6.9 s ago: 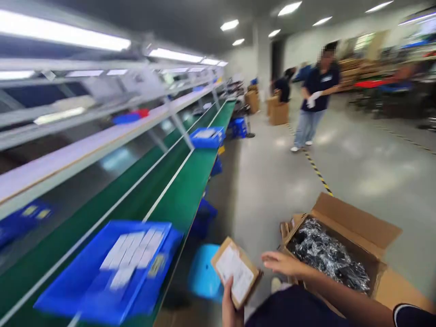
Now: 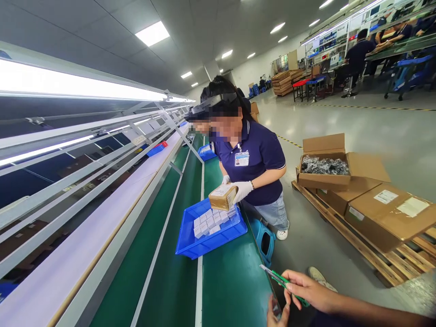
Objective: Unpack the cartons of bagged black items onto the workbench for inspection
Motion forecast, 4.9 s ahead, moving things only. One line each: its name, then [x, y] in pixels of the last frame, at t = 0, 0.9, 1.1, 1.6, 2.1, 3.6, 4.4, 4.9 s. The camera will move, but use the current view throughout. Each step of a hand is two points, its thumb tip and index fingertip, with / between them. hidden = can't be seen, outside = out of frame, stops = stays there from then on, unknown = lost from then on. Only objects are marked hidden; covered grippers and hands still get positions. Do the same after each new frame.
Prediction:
small taped cardboard box with white label: [223, 196] [223, 196] [223, 196] [225, 199] [227, 200] [239, 286] [249, 298] [254, 308]
green utility knife: [283, 283] [274, 242] [274, 240] [278, 246] [289, 255] [262, 275] [282, 281] [279, 277]
left hand: [284, 305]/[275, 295] [237, 220]/[208, 221] [234, 215]/[207, 215] [236, 211]/[210, 207] [235, 211]/[211, 206] [252, 293]/[228, 278] [253, 290]/[229, 292] [259, 310]/[234, 305]
right hand: [285, 285]/[282, 292] [273, 241]/[274, 249] [272, 240]/[273, 246] [277, 247]/[279, 253] [288, 257]/[288, 262] [268, 279]/[267, 281] [291, 285]/[291, 289] [288, 282]/[287, 287]

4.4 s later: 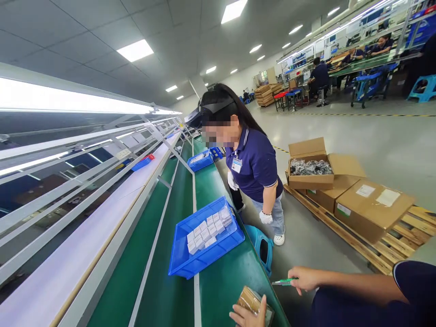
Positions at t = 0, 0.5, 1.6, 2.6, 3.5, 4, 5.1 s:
small taped cardboard box with white label: [254, 306] [260, 316] [272, 325] [271, 320] outside outside outside
green utility knife: [285, 282] [281, 278] [272, 310] [295, 280] [261, 280] [270, 299] outside
left hand: [257, 298]/[232, 305] [265, 318]/[238, 318] [288, 319]/outside [284, 326]/[253, 323] outside outside outside
right hand: [294, 285]/[294, 288] [291, 282]/[291, 287] [280, 318]/[278, 315] [302, 283]/[298, 282] [274, 285]/[262, 287] outside/[265, 304] outside

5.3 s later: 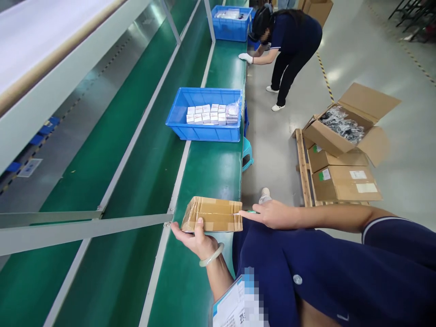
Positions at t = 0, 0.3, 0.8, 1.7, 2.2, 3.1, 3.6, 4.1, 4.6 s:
small taped cardboard box with white label: [213, 214] [213, 207] [217, 204] [221, 208] [226, 201] [213, 213] [183, 221] [177, 226] [171, 230]
green utility knife: [248, 213] [246, 205] [238, 175] [226, 181] [228, 182] [223, 189] [248, 183] [247, 194] [242, 197]
left hand: [199, 218]/[178, 219] [201, 213]/[174, 213] [220, 208]/[174, 207] [212, 216]/[187, 200] [234, 201]/[211, 198] [203, 220]/[201, 213] [192, 227]/[164, 226] unknown
right hand: [261, 214]/[240, 213] [262, 208]/[248, 208] [238, 208]/[236, 176] [238, 193]/[227, 190] [234, 195]/[231, 189] [224, 196]/[221, 196] [247, 193]/[244, 190] [248, 202]/[242, 201] [244, 203]/[238, 202]

